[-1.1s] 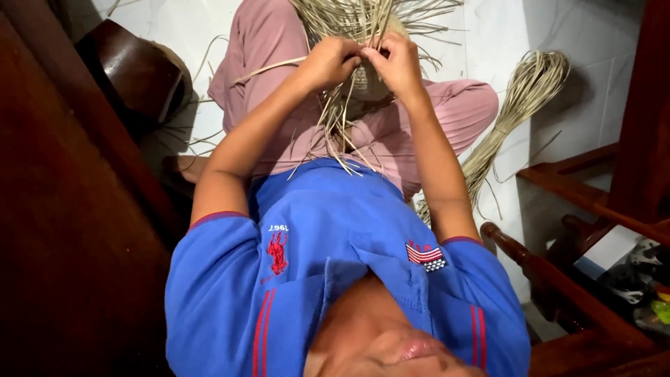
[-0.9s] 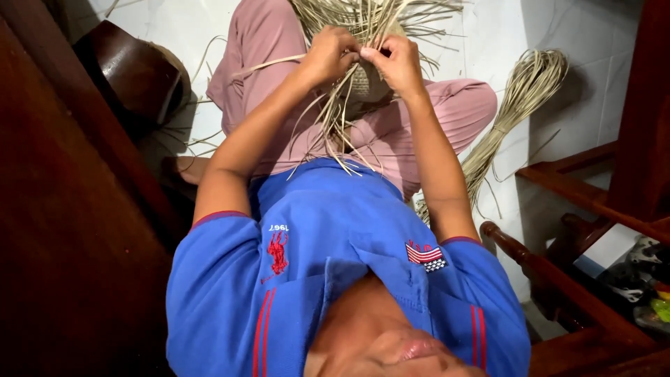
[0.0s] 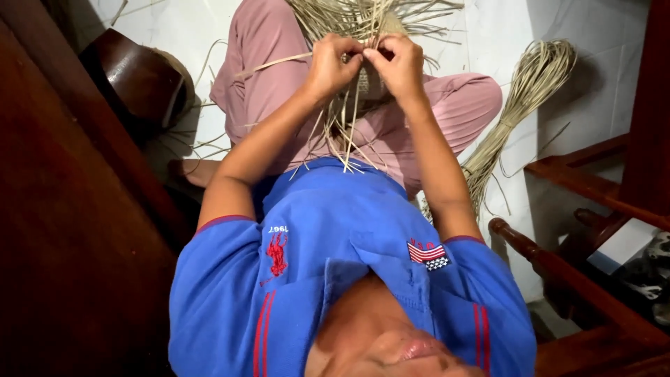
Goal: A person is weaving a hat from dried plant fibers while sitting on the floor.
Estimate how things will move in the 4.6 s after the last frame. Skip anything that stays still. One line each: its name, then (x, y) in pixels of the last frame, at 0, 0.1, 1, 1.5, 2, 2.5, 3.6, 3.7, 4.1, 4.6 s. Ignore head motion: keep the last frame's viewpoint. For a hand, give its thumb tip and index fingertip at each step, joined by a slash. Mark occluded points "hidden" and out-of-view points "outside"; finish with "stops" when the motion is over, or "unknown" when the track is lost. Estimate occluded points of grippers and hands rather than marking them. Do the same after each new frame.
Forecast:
left hand: (357, 58)/(360, 50) (359, 55)/(359, 60) (368, 64)/(368, 67) (364, 61)/(365, 69) (373, 68)/(368, 65) (369, 55)/(370, 64) (381, 96)/(377, 94) (382, 95)/(375, 96) (381, 96)/(381, 92) (373, 66)/(373, 66)
right hand: (369, 53)/(378, 55) (369, 57)/(368, 58) (371, 49)/(375, 49) (374, 56)/(369, 64) (371, 57)/(381, 54) (376, 85)/(374, 88) (381, 30)/(382, 27) (376, 38)/(387, 31) (355, 12)/(355, 16) unknown

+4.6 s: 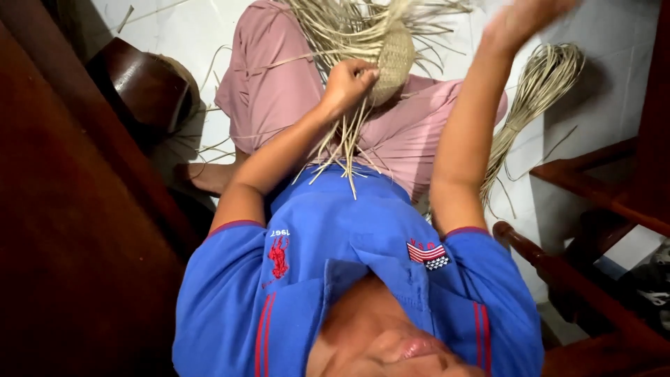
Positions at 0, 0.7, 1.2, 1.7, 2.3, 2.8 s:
left hand: (375, 76)/(375, 76) (366, 76)/(366, 62) (364, 57)/(356, 46) (329, 54)/(326, 53) (355, 74)/(358, 72) (354, 71)/(356, 74)

